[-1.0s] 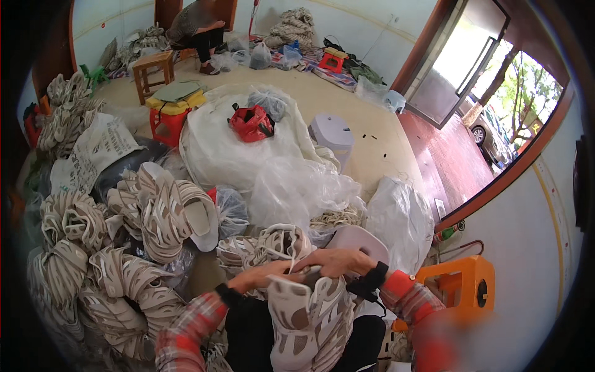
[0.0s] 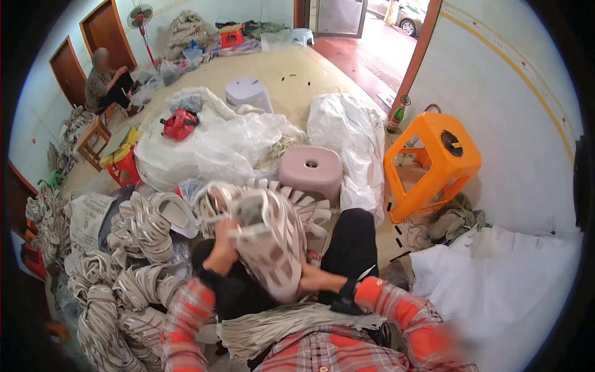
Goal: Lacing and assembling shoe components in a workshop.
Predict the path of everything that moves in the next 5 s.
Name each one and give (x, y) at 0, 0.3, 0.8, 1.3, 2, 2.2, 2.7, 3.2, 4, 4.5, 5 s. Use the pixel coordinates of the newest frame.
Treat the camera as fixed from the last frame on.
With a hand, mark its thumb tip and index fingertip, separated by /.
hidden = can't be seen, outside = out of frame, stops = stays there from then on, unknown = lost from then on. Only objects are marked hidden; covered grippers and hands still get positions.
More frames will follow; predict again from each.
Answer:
beige and white shoe upper: (270, 246) (265, 253) (276, 254) (274, 251) (273, 255) (271, 252) (277, 253) (277, 256) (271, 252) (274, 255) (264, 256)
left hand: (239, 222)/(245, 220) (228, 234)/(232, 235) (250, 232)/(246, 230) (245, 240)/(235, 234) (255, 260)/(236, 241) (262, 261)/(245, 242) (268, 245)/(258, 227) (271, 237)/(255, 224) (285, 275)/(250, 259) (247, 243)/(242, 233) (261, 267)/(239, 253)
right hand: (286, 287)/(282, 256) (301, 292)/(293, 289) (277, 245)/(277, 222) (282, 233)/(279, 214) (250, 233)/(252, 229) (250, 230)/(250, 221) (291, 225)/(286, 219) (290, 227)/(274, 219) (247, 230)/(239, 221) (247, 234)/(249, 226) (242, 213)/(239, 203)

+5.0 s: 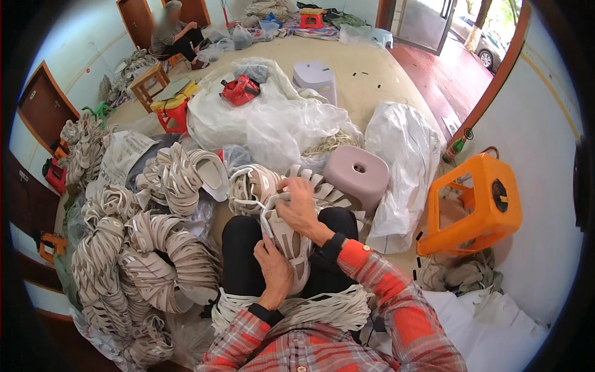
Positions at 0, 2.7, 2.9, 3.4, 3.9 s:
beige and white shoe upper: (287, 244) (298, 239) stops
flat cream shoelace: hidden (287, 298) (307, 300) (343, 266) (347, 266)
left hand: (280, 253)/(265, 233) (71, 279)/(77, 275) (174, 308)/(178, 304) (286, 258)/(282, 250) (289, 259)/(284, 251)
right hand: (281, 196)/(282, 185) (430, 246)/(426, 246) (450, 254)/(446, 250) (306, 258)/(306, 256) (309, 266)/(309, 259)

